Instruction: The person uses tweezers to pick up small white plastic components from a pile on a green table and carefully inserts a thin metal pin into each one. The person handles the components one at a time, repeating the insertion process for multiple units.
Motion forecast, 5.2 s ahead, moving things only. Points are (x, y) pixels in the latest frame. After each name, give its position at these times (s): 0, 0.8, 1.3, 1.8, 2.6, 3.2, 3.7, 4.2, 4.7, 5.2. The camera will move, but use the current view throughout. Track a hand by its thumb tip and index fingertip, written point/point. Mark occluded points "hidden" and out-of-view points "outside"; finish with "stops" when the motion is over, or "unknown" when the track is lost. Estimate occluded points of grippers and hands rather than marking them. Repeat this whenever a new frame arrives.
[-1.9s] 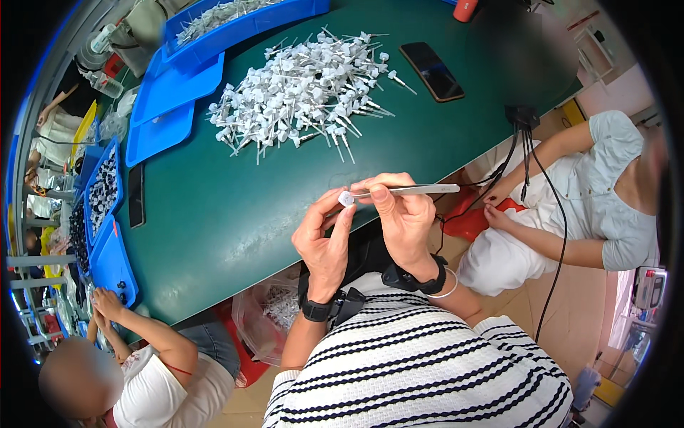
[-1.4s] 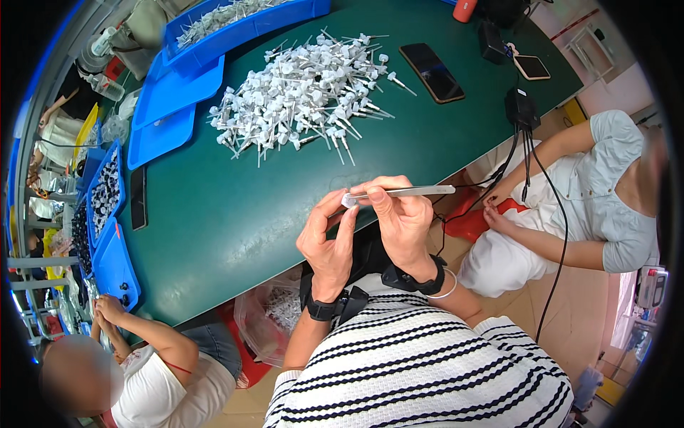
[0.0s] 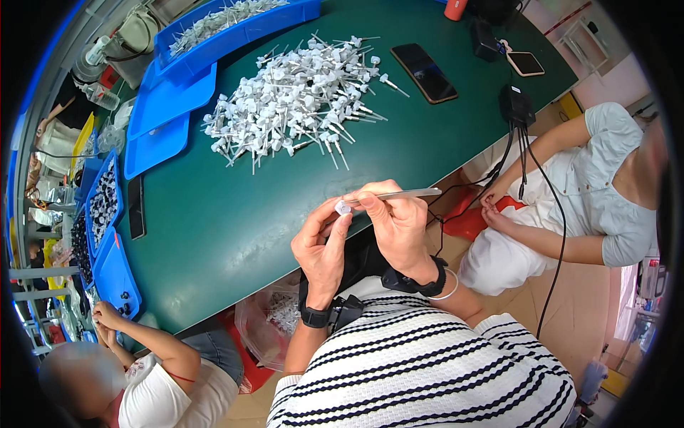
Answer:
metal tweezers: (395, 195) (405, 188) (419, 217) (440, 267) (390, 207) (385, 206) (387, 204) (390, 207) (385, 206) (380, 206)
left hand: (347, 216)/(339, 199) (332, 213)/(338, 206) (257, 329)/(250, 317) (339, 144)/(325, 148) (330, 225)/(328, 207) (338, 228)/(331, 212) (342, 227)/(335, 212) stops
right hand: (360, 196)/(359, 194) (373, 190)/(372, 187) outside (458, 289)/(443, 266) (361, 212)/(351, 203) (352, 207)/(346, 202) (355, 205)/(348, 204) (356, 205)/(351, 203) (351, 206)/(349, 204) (347, 207)/(349, 208)

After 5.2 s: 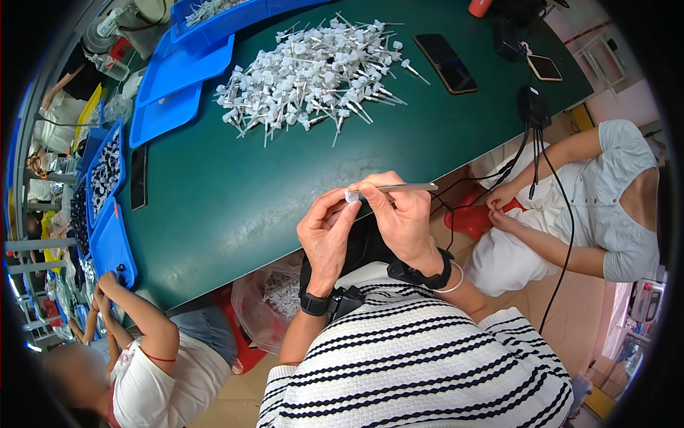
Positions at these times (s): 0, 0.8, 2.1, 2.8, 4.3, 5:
white plastic component with pin: (352, 195) (347, 194) (349, 194) (348, 192) (340, 196) (334, 200)
left hand: (355, 206)/(348, 190) (350, 203)/(341, 188) (354, 204)/(345, 189) (351, 202)/(341, 188) (348, 203)/(335, 186) (339, 209)/(332, 190)
right hand: (361, 187)/(363, 188) (368, 182)/(362, 182) (366, 184)/(364, 184) (363, 184)/(363, 186) (354, 194)/(351, 188) (377, 186)/(370, 178)

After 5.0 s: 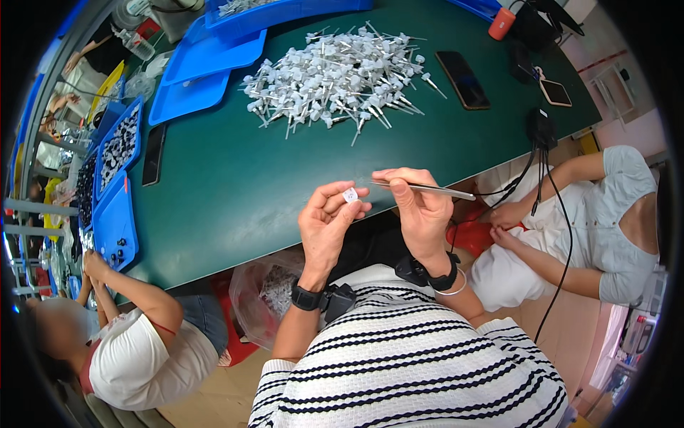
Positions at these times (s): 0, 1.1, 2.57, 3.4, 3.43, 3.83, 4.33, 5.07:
metal tweezers: (424, 188) (435, 176) (404, 192) (404, 189) (404, 189) (404, 190) (399, 189) (405, 187)
left hand: (355, 203)/(350, 185) (309, 125)/(303, 125) (346, 198)/(342, 181) stops
right hand: (396, 182)/(389, 174) (410, 170)/(405, 168) (373, 186)/(367, 177) (374, 182)/(369, 177) (374, 182)/(369, 177) (371, 184)/(366, 177) (367, 184)/(364, 182) (374, 181)/(368, 176)

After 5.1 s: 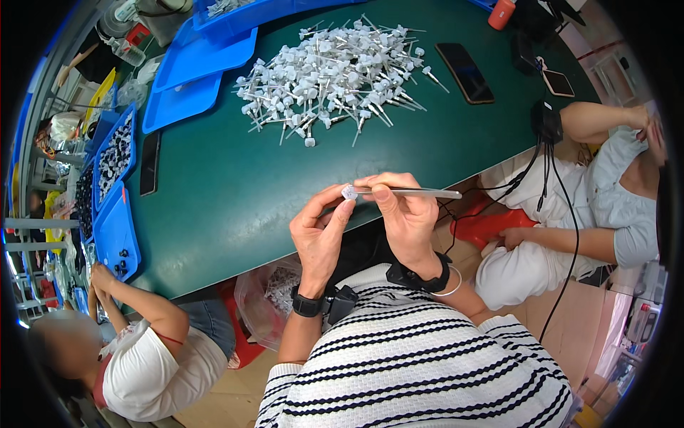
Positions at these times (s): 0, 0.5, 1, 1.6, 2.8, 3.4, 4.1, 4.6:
metal tweezers: (408, 192) (409, 185) (410, 186) (409, 185) (402, 188) (390, 187) (387, 188) (414, 186)
white plastic component with pin: (349, 192) (351, 193) (353, 195) (354, 196) (351, 195) (349, 196) (345, 194) (334, 196)
left hand: (350, 203)/(345, 186) (351, 204)/(347, 187) (352, 206)/(349, 188) (355, 207)/(350, 189) (352, 206)/(347, 189) (350, 207)/(344, 190) (346, 204)/(337, 191) (332, 205)/(332, 189)
right hand: (375, 186)/(368, 181) (379, 181)/(371, 178) (381, 182)/(372, 181) (377, 182)/(372, 182) (368, 185)/(366, 185) (356, 188)/(359, 188) (354, 189)/(357, 188) (379, 185)/(380, 183)

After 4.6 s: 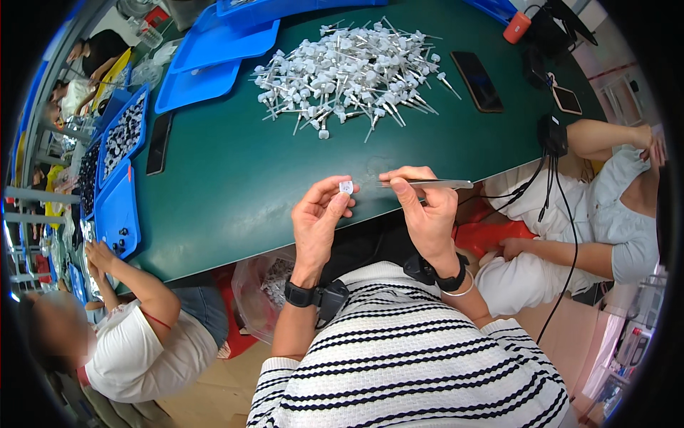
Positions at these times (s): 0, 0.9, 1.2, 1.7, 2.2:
metal tweezers: (425, 184) (440, 180) (420, 187) (420, 189) (414, 194)
white plastic component with pin: (324, 134) (334, 138) (357, 185) (361, 191) (359, 192)
left hand: (343, 196)/(345, 181) (332, 145)/(327, 136) (354, 187)/(355, 176) (362, 202)/(357, 184) (362, 204)/(356, 186)
right hand: (392, 179)/(393, 178) (416, 176)/(410, 174) (393, 184)/(384, 178) (390, 185)/(381, 180) (378, 190)/(374, 184)

